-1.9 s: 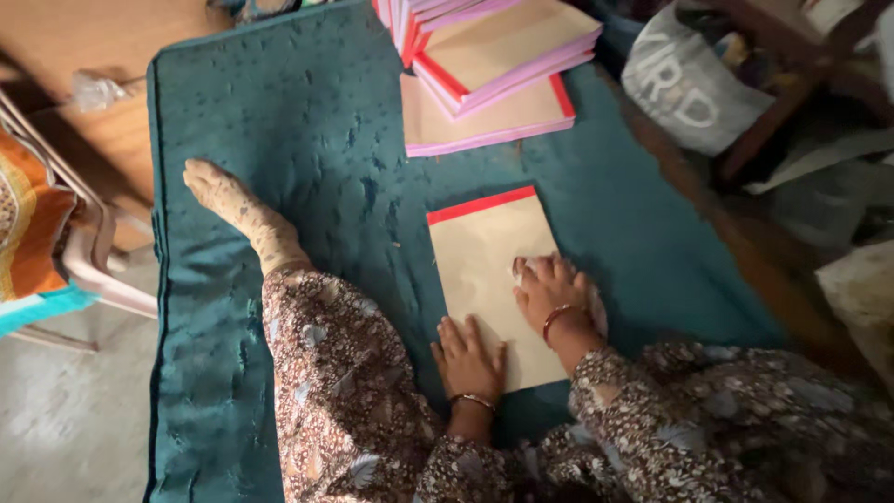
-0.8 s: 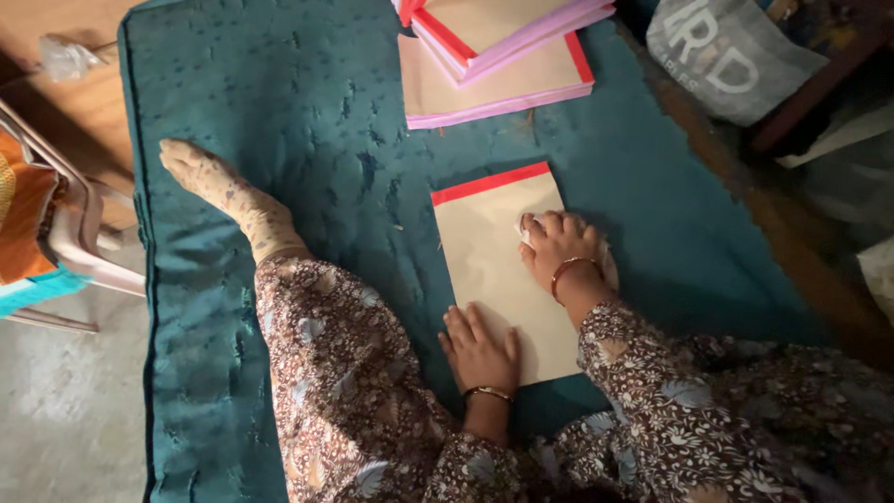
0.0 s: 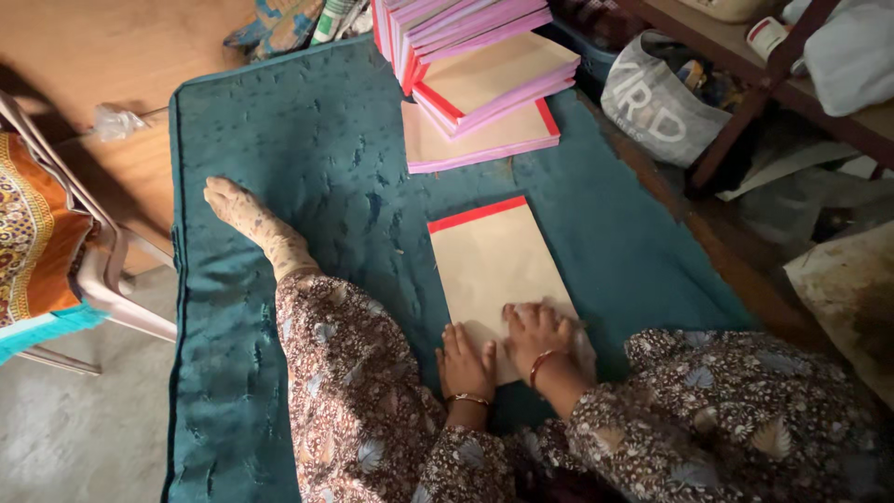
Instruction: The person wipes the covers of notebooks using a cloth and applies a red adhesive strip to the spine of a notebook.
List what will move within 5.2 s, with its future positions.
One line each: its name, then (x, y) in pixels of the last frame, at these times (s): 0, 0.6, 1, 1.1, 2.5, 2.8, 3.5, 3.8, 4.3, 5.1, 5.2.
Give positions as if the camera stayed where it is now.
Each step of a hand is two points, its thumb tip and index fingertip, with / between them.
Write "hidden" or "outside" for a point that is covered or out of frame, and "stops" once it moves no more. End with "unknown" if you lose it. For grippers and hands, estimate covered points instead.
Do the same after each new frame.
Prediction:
whitish wiping cloth: (553, 334) (529, 337) (515, 340) (499, 329) (562, 314) (556, 295) (553, 280) (559, 303) (549, 265) (471, 226) (504, 219)
left hand: (490, 341)/(455, 323) (476, 339)/(447, 320) (465, 331)/(441, 319) (463, 331)/(439, 318) (485, 337)/(456, 315) (495, 336)/(462, 317) (497, 335)/(465, 314) (497, 341)/(470, 316) (495, 332)/(465, 310) (491, 324)/(457, 304) (491, 327)/(457, 305)
right hand: (507, 342)/(508, 309) (491, 349)/(485, 318) (476, 357)/(466, 328) (468, 353)/(459, 318) (525, 326)/(526, 293) (517, 304)/(521, 276) (512, 290)/(518, 264) (516, 312)/(524, 283) (508, 273)/(517, 249) (445, 242)/(446, 223) (473, 226)/(477, 207)

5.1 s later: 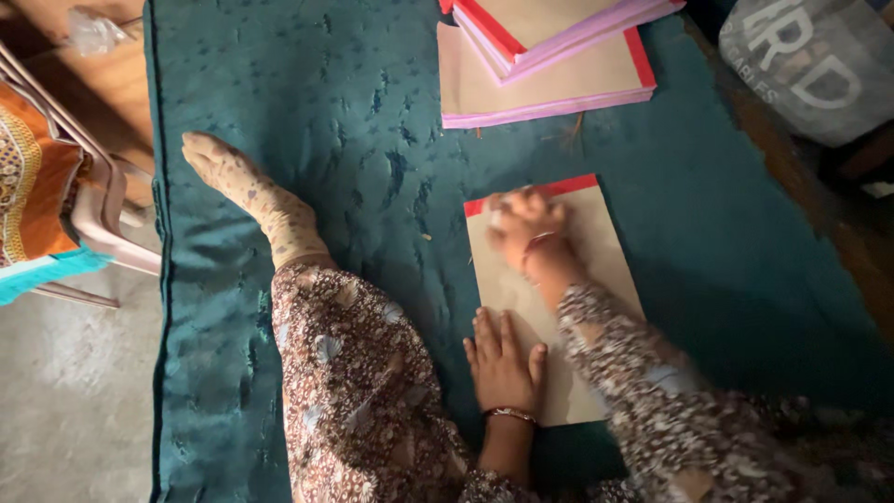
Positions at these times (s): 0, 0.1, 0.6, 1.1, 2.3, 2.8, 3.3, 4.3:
tan notebook with red spine strip: (556, 299) (555, 301) (559, 308) (570, 302) (571, 311) (570, 316) (549, 270) (578, 286)
whitish wiping cloth: (524, 215) (569, 210) (619, 280) (569, 374) (661, 323) (664, 319) (722, 310) (585, 308)
left hand: (541, 343)/(500, 313) (541, 347)/(500, 314) (547, 353)/(509, 322) (524, 361)/(483, 325) (620, 443)/(570, 358) (586, 410)/(591, 386) (448, 337)/(467, 332) (567, 374)/(536, 326)
right hand: (490, 235)/(492, 208) (528, 217)/(534, 189) (561, 279)/(574, 243) (517, 390)/(502, 341) (613, 328)/(645, 290) (677, 279)/(669, 284) (763, 271)/(769, 265) (571, 312)/(567, 300)

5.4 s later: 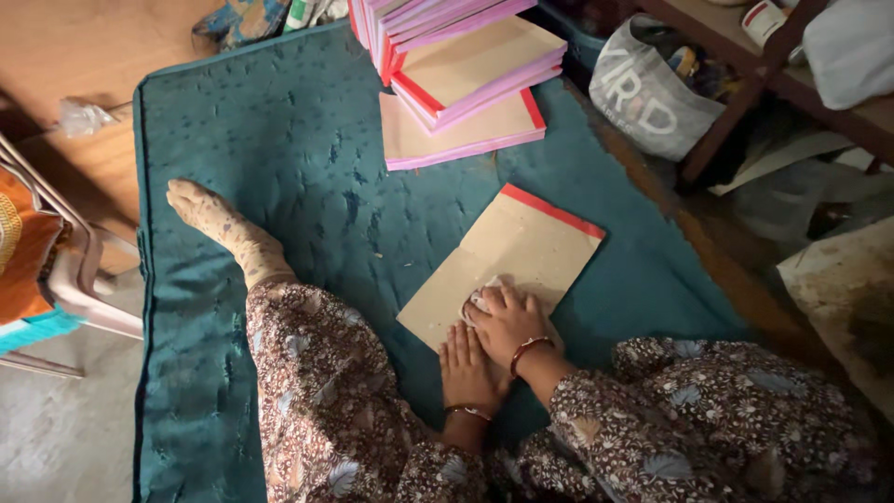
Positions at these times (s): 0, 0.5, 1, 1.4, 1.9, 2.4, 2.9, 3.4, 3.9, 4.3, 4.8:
whitish wiping cloth: (492, 300) (546, 243) (614, 226) (575, 227) (571, 228) (576, 235) (569, 229) (446, 322) (515, 271) (494, 316) (524, 297)
left hand: (512, 372)/(467, 327) (517, 373)/(467, 326) (514, 366)/(466, 324) (514, 366)/(466, 323) (514, 368)/(466, 324) (513, 368)/(466, 324) (512, 369)/(466, 324) (450, 340)/(413, 322) (462, 321)/(416, 300) (467, 341)/(415, 325) (484, 367)/(467, 366)
right hand: (477, 328)/(468, 307) (531, 261)/(528, 241) (606, 233)/(605, 216) (561, 251)/(561, 246) (560, 244)/(564, 239) (559, 255)/(559, 246) (555, 248)/(560, 245) (446, 348)/(443, 342) (496, 293)/(497, 259) (480, 346)/(474, 317) (514, 315)/(499, 298)

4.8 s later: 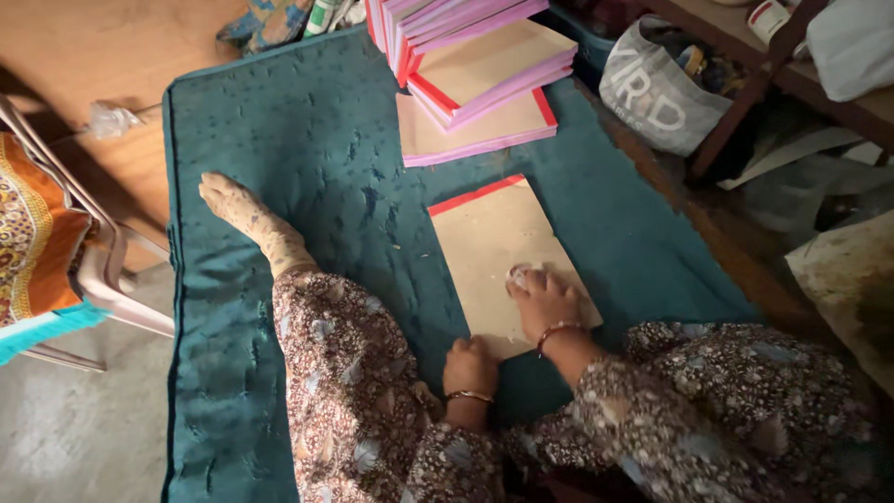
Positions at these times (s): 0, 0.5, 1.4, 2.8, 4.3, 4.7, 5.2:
tan notebook with red spine strip: (511, 268) (508, 260) (508, 259) (512, 256) (512, 296) (509, 296) (502, 291)
whitish wiping cloth: (534, 284) (513, 301) (554, 277) (492, 298) (517, 287) (513, 290) (502, 237)
left hand: (494, 352)/(477, 350) (474, 335)/(459, 313) (515, 354)/(489, 311) (509, 352)/(470, 310) (501, 335)/(470, 305) (482, 324)/(454, 298) (482, 317)/(459, 293)
right hand: (523, 300)/(509, 285) (501, 318)/(491, 302) (542, 298)/(529, 282) (488, 319)/(482, 310) (492, 298)/(483, 280) (485, 304)/(475, 290) (473, 251)/(465, 230)

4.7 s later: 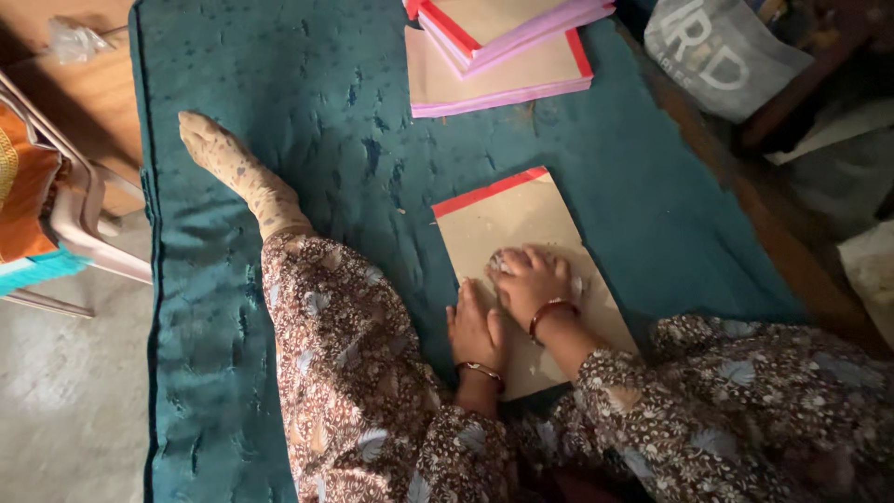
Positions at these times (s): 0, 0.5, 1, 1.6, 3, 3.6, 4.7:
whitish wiping cloth: (534, 274) (523, 212) (520, 256) (482, 211) (552, 193) (504, 245) (506, 250)
left hand: (496, 309)/(466, 279) (497, 301)/(471, 273) (497, 303)/(465, 278) (499, 304)/(469, 273) (500, 300)/(470, 270) (495, 301)/(464, 273) (505, 291)/(460, 268)
right hand: (502, 288)/(490, 271) (489, 226)/(482, 201) (486, 275)/(472, 252) (450, 225)/(443, 199) (514, 198)/(518, 174) (474, 266)/(459, 245) (471, 267)/(459, 246)

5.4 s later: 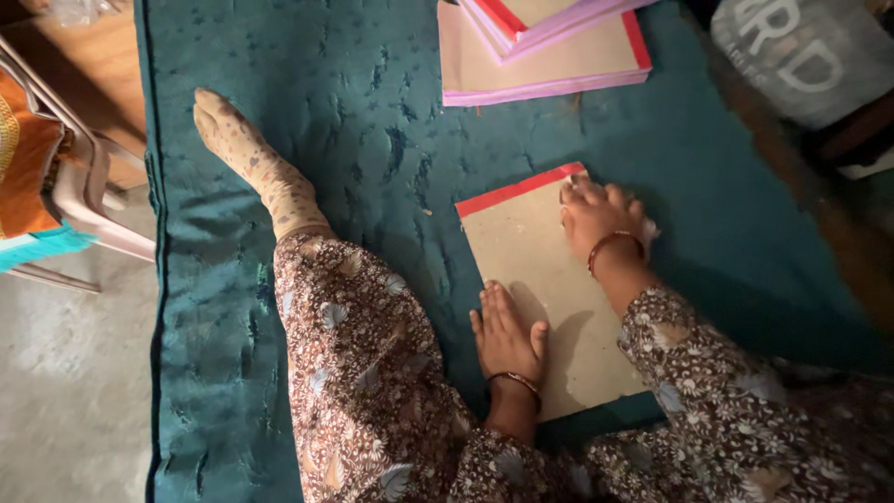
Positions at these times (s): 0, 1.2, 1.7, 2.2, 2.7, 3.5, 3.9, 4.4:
tan notebook with red spine strip: (557, 286) (571, 296) (572, 289) (568, 254) (568, 255) (564, 277) (566, 288) (558, 287)
whitish wiping cloth: (608, 208) (607, 328) (590, 353) (596, 295) (600, 312) (640, 302) (589, 318) (640, 263)
left hand: (545, 320)/(494, 285) (534, 329)/(509, 297) (521, 327)/(508, 297) (552, 339)/(514, 300) (545, 333)/(513, 300) (536, 322)/(511, 326) (541, 328)/(525, 296) (551, 333)/(520, 296)
right hand: (566, 217)/(565, 190) (564, 323)/(554, 297) (540, 405)/(525, 373) (563, 312)/(555, 283) (559, 323)/(551, 286) (604, 308)/(603, 282) (549, 329)/(537, 303) (603, 264)/(606, 236)

